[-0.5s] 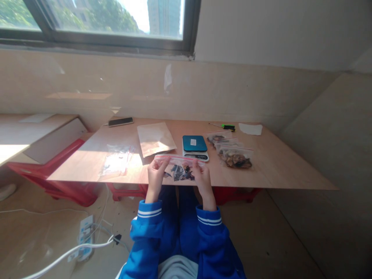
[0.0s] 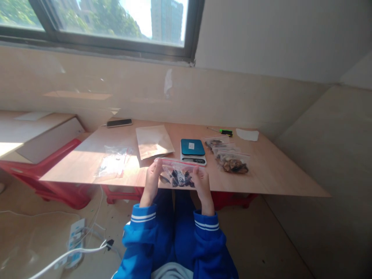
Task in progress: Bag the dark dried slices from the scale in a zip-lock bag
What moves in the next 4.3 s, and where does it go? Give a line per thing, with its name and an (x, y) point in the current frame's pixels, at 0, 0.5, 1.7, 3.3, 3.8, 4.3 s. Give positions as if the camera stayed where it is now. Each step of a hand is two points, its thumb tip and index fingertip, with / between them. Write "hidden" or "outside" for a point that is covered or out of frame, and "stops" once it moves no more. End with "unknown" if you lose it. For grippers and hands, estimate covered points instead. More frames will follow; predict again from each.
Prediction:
zip-lock bag of dark dried slices: (177, 175) (176, 174) (235, 162) stops
brown paper pouch: (154, 143) (154, 143) (153, 140) (163, 147) (168, 145) (164, 144)
left hand: (161, 159)/(168, 164) (157, 158)/(163, 156) (156, 155)/(159, 149) (162, 156)/(168, 150) (164, 143)/(168, 139) (159, 140)/(163, 137)
right hand: (195, 164)/(183, 171) (194, 166)/(184, 169) (195, 160)/(195, 154) unknown

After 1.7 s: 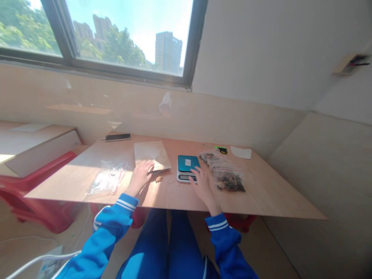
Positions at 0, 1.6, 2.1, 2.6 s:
brown paper pouch: (151, 157) (160, 164) (166, 162) (161, 161)
left hand: (152, 172)/(156, 166) (159, 174)/(165, 167) (161, 161)/(166, 157) (157, 157)/(161, 154)

